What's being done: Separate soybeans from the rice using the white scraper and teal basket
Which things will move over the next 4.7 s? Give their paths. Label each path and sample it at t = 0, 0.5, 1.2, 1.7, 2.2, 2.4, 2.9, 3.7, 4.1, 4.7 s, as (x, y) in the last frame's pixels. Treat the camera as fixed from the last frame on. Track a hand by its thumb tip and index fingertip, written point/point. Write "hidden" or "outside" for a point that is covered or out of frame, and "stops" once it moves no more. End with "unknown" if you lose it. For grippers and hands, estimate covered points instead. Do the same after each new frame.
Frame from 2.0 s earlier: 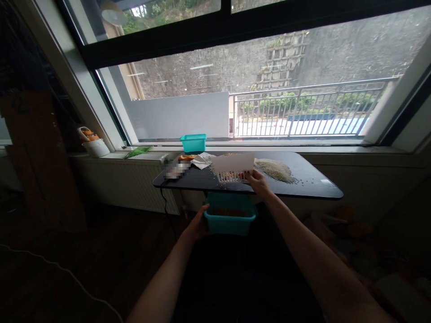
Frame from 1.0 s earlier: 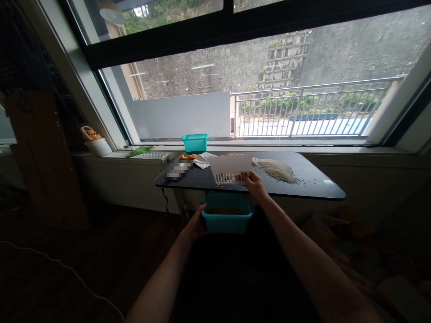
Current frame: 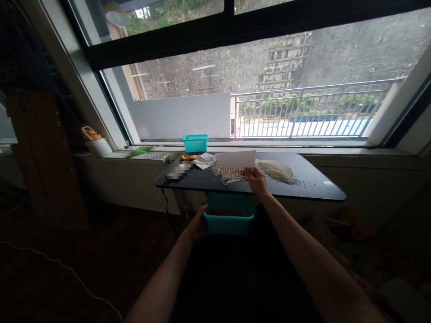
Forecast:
white slotted scraper: (236, 165) (238, 166) (227, 171) (218, 171) (251, 165) (265, 166) (263, 168) stops
teal plastic basket: (230, 214) (228, 213) (222, 212) (215, 211) (231, 215) (237, 217) (240, 217) (244, 219) stops
left hand: (207, 204)/(215, 211) (207, 204)/(214, 211) (201, 202)/(208, 209) (194, 198)/(203, 204) unknown
right hand: (244, 167)/(244, 171) (247, 170)/(246, 172) (239, 174)/(238, 175) (231, 174)/(230, 176) (259, 168)/(256, 171) (273, 169)/(271, 171) stops

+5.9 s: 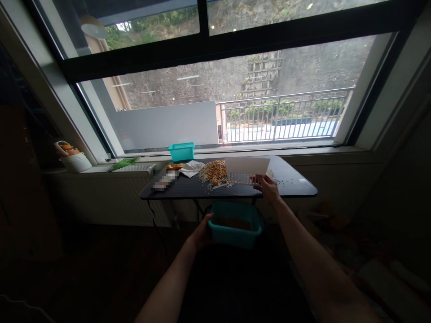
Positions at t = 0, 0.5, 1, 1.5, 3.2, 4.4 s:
white slotted scraper: (247, 171) (251, 177) (238, 173) (239, 177) (237, 162) (240, 171)
right hand: (257, 174)/(255, 176) (261, 182)/(259, 184) (249, 175)/(247, 178) (250, 177)/(249, 181) (246, 163)/(250, 164) (246, 174)/(248, 176)

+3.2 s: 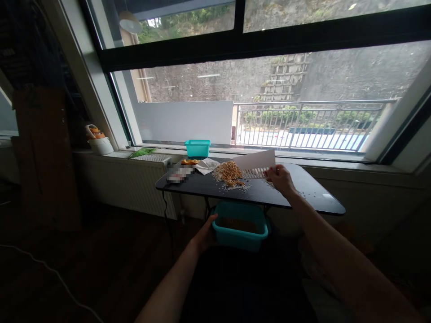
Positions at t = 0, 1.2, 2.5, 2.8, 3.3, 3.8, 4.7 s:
white slotted scraper: (256, 165) (257, 175) (252, 175) (253, 176) (264, 179) stops
right hand: (266, 167)/(270, 169) (264, 179)/(266, 181) (260, 180)/(260, 183) (260, 181)/(261, 184) (271, 181)/(271, 184) stops

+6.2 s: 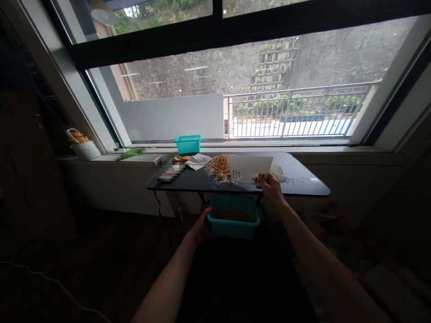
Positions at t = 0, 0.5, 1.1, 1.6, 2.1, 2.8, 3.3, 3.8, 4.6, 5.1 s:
white slotted scraper: (250, 170) (247, 170) (247, 171) (248, 174) (229, 172) (249, 167) (242, 170) (243, 172) (236, 175) (219, 172)
teal plastic basket: (234, 218) (233, 217) (234, 217) (227, 214) (223, 212) (229, 216) (229, 216) (229, 216) (222, 214) (221, 213)
left hand: (211, 208)/(220, 212) (211, 207)/(220, 212) (211, 207)/(220, 213) (205, 205)/(214, 211) (201, 204)/(210, 209) (207, 206)/(215, 211) (207, 206)/(215, 211) (206, 206)/(214, 211) (200, 204)/(207, 211) (200, 205)/(208, 211)
right hand: (257, 173)/(259, 177) (256, 173)/(257, 177) (256, 174)/(257, 178) (258, 178)/(259, 182) (239, 176)/(241, 179) (256, 169)/(258, 173) (249, 172)/(251, 177) (250, 174)/(252, 178) (244, 178)/(246, 180) (228, 176)/(230, 178)

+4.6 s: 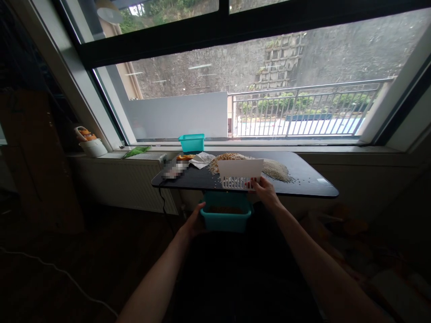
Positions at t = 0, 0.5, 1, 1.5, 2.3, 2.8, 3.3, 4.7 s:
white slotted scraper: (240, 174) (223, 171) (225, 169) (238, 165) (241, 170) (249, 171) (246, 174) (258, 168)
teal plastic basket: (226, 213) (225, 212) (213, 209) (217, 210) (227, 215) stops
left hand: (204, 203)/(211, 209) (204, 203)/(212, 210) (193, 197)/(202, 203) (196, 197)/(206, 202) (206, 202)/(213, 209) stops
right hand: (250, 177)/(251, 180) (233, 175)/(234, 177) (234, 171)/(236, 173) (247, 169)/(248, 173) (250, 173)/(251, 176) (257, 177)/(257, 181) (254, 181)/(253, 183) (260, 177)/(261, 180)

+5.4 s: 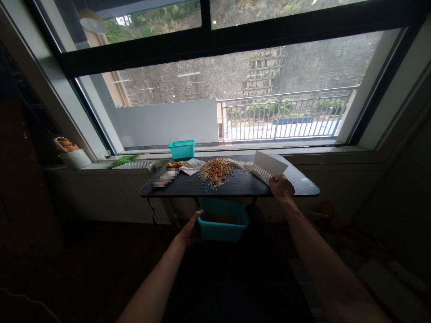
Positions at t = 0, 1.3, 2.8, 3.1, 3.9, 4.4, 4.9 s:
white slotted scraper: (268, 168) (193, 169) (208, 176) (209, 176) (207, 172) (222, 162) (259, 168)
left hand: (202, 210)/(210, 216) (196, 211)/(207, 217) (202, 202)/(213, 209) (204, 202)/(213, 209) (205, 201)/(214, 208) (204, 200)/(213, 209) (206, 206)/(217, 211)
right hand: (272, 177)/(276, 179) (200, 162)/(196, 166) (213, 171)/(213, 176) (214, 172)/(215, 176) (214, 167)/(211, 171) (234, 162)/(235, 161) (263, 174)/(265, 178)

